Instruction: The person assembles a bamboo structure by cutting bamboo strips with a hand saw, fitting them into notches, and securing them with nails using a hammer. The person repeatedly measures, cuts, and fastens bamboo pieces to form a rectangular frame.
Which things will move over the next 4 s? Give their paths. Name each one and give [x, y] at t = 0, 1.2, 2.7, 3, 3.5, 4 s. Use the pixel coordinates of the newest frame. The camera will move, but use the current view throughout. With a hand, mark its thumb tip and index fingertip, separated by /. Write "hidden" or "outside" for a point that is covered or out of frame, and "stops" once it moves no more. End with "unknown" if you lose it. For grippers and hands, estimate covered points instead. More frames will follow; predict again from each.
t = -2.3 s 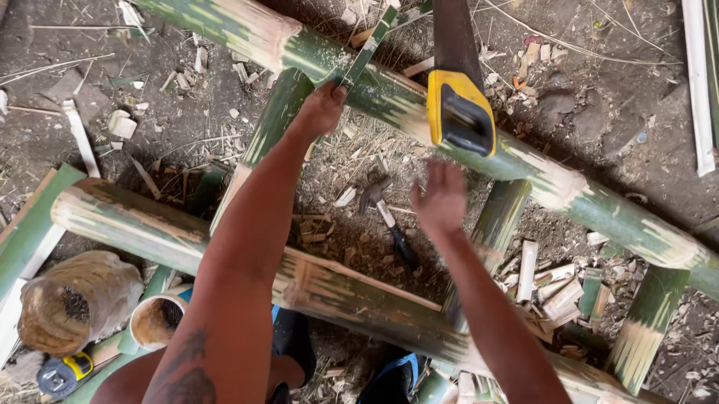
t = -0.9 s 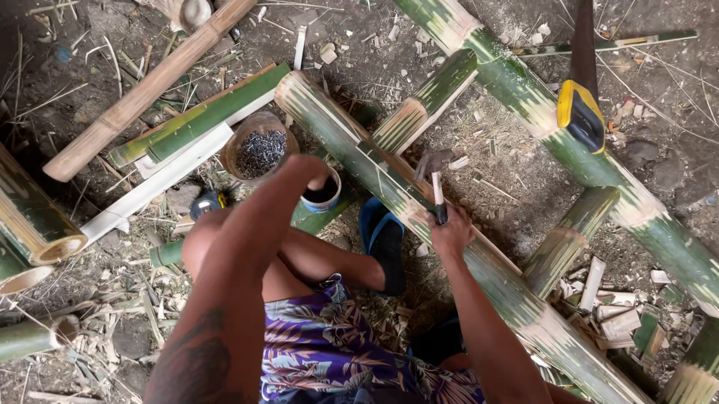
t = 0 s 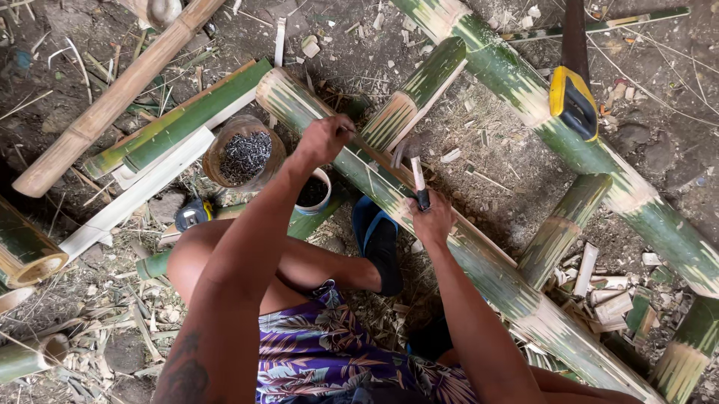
claw hammer with black grip: [420, 186] [399, 174] [418, 183] [421, 183] [422, 186] [429, 190]
left hand: [351, 135]/[353, 129] [351, 146]/[354, 141] [315, 189]/[316, 186] [311, 190]/[312, 185] [316, 192]/[317, 190] [315, 183]/[316, 180]
right hand: [406, 200]/[416, 193] [398, 192]/[405, 181] [409, 199]/[421, 200] [412, 198]/[425, 201] stops

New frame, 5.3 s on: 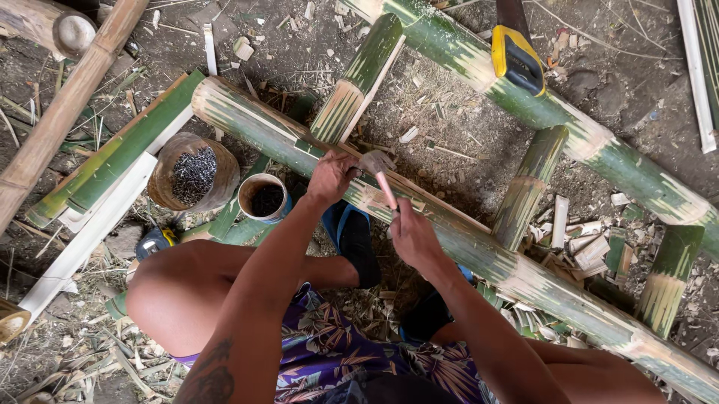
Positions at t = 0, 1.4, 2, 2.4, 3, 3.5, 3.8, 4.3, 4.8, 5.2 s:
claw hammer with black grip: [390, 198] [403, 185] [390, 186] [394, 187] [399, 191] [409, 209] [415, 210] [418, 209] [449, 226] [551, 222]
short thin bamboo strip: [339, 166] [319, 153] [307, 148] [307, 148] [330, 159] [326, 158] [326, 157] [326, 154] [326, 157] [463, 150]
left hand: [356, 169]/[358, 166] [322, 163]/[323, 161] [263, 196]/[263, 194] [319, 167]/[320, 163] [375, 176]/[378, 173] [377, 180]/[378, 176] [377, 180]/[380, 174] [378, 182]/[381, 178] [330, 177]/[349, 159] [470, 165]/[464, 150]
right hand: [395, 215]/[395, 206] [396, 195]/[402, 196] [382, 193]/[386, 192] [383, 194]/[386, 195] [394, 194]/[396, 190] [414, 221]/[413, 213] [419, 223]/[419, 213] [414, 227]/[414, 216] [450, 231]/[445, 229] [552, 222]/[539, 218]

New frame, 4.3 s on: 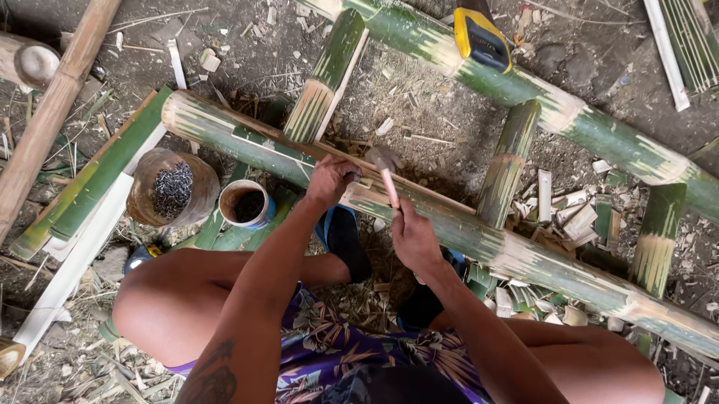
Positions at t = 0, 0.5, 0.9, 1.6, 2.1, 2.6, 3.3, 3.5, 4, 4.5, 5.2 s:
claw hammer with black grip: [394, 200] [428, 213] [526, 197] [564, 196] [558, 155] [530, 148] [522, 187] [521, 184] [524, 163] [541, 159] [534, 150]
short thin bamboo strip: [301, 156] [302, 159] [436, 137] [491, 174] [488, 184] [486, 186] [490, 181] [492, 180] [490, 184] [492, 185] [498, 191]
left hand: [355, 177]/[357, 173] [306, 178]/[323, 158] [442, 150]/[435, 136] [502, 173]/[494, 166] [497, 179]/[490, 178] [496, 181]/[492, 181] [483, 236]/[468, 219] [482, 233]/[472, 219] [480, 236]/[469, 220] [490, 204]/[474, 199] [498, 196]/[486, 196]
right hand: [392, 218]/[391, 207] [430, 218]/[426, 217] [527, 197]/[515, 195] [566, 194]/[552, 201] [557, 164]/[555, 164] [532, 154]/[529, 158] [525, 193]/[524, 193] [523, 193]/[522, 192] [528, 165]/[523, 169] [541, 163]/[542, 161] [535, 156]/[534, 150]

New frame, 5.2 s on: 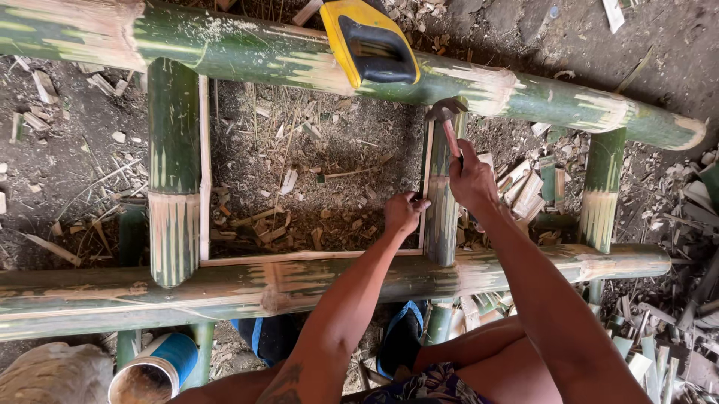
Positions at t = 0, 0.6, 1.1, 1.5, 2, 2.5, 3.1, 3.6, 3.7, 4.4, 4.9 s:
claw hammer with black grip: [455, 151] [397, 157] [362, 151] [408, 148] [382, 147] [421, 157] [415, 134] [410, 221] [423, 222] [418, 211] [407, 214]
short thin bamboo strip: [427, 183] [432, 161] [432, 170] [431, 153] [431, 159] [430, 169] [424, 179] [433, 181] [433, 180] [424, 166] [433, 183]
left hand: [428, 201]/[416, 196] [473, 217]/[432, 186] [472, 214]/[440, 185] [470, 212]/[443, 187] [464, 210]/[445, 189] [442, 229]/[431, 212] [418, 246]/[411, 230] [431, 244]/[419, 232] [438, 247]/[425, 232] [434, 237]/[420, 220] [438, 235]/[425, 223]
right hand: [457, 162]/[455, 149] [401, 167]/[373, 138] [395, 167]/[366, 133] [400, 174]/[385, 142] [403, 170]/[384, 133] [405, 176]/[396, 142] [438, 161]/[416, 121] [413, 236]/[382, 206] [412, 234]/[383, 202] [409, 223]/[383, 190] [402, 231]/[383, 196]

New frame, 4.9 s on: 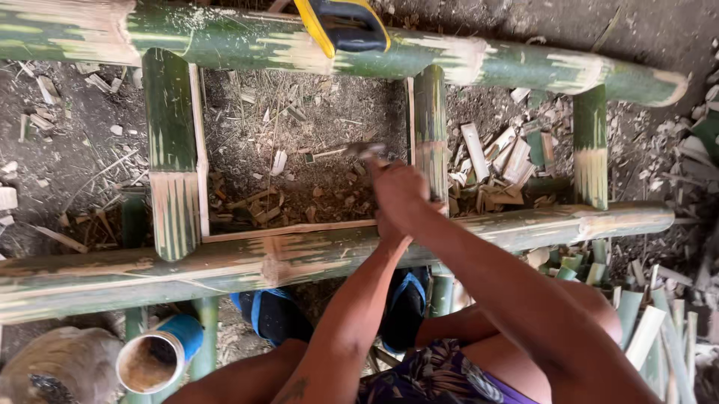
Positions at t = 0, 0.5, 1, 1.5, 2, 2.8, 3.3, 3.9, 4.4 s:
claw hammer with black grip: [388, 172] [351, 184] [409, 177] [429, 167] [352, 188] [377, 183] [344, 196] [439, 166] [415, 153]
short thin bamboo strip: [412, 148] [406, 148] [408, 141] [407, 145] [405, 140] [411, 145] [405, 146] [412, 146] [388, 144]
left hand: [424, 198]/[410, 190] [422, 198]/[411, 193] [413, 214]/[405, 209] [414, 209]/[406, 203] [418, 199]/[414, 190] [417, 206]/[409, 191] [419, 209]/[408, 191] [418, 213]/[407, 202] [371, 224]/[365, 211]
right hand: [385, 189]/[363, 157] [378, 193]/[342, 168] [416, 189]/[405, 160] [426, 181]/[427, 154] [370, 204]/[338, 183] [382, 196]/[361, 167] [362, 196]/[328, 185] [441, 183]/[441, 174] [413, 159]/[398, 148]

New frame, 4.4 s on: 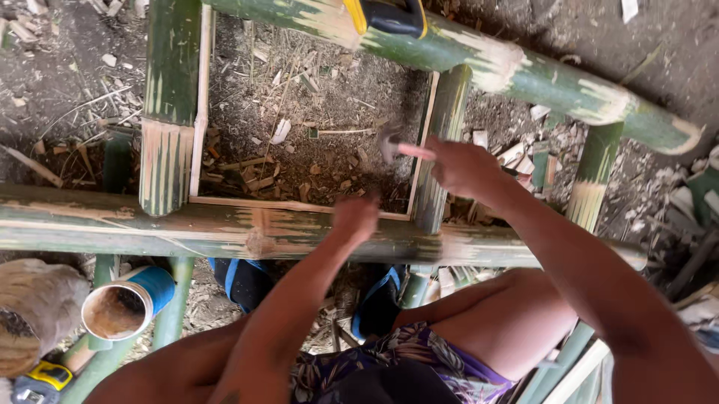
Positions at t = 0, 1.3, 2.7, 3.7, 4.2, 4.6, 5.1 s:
claw hammer with black grip: [436, 156] [345, 159] [359, 162] [435, 120] [447, 147] [460, 132] [432, 105]
left hand: [372, 215]/[369, 201] [271, 196]/[267, 182] [272, 195]/[251, 171] [383, 194]/[366, 175] [440, 196]/[393, 176] stops
right hand: [432, 162]/[420, 147] [363, 174]/[345, 170] [366, 162]/[341, 170] [430, 144]/[416, 122] [450, 145]/[434, 143] [454, 141]/[441, 138] [438, 116]/[426, 110]

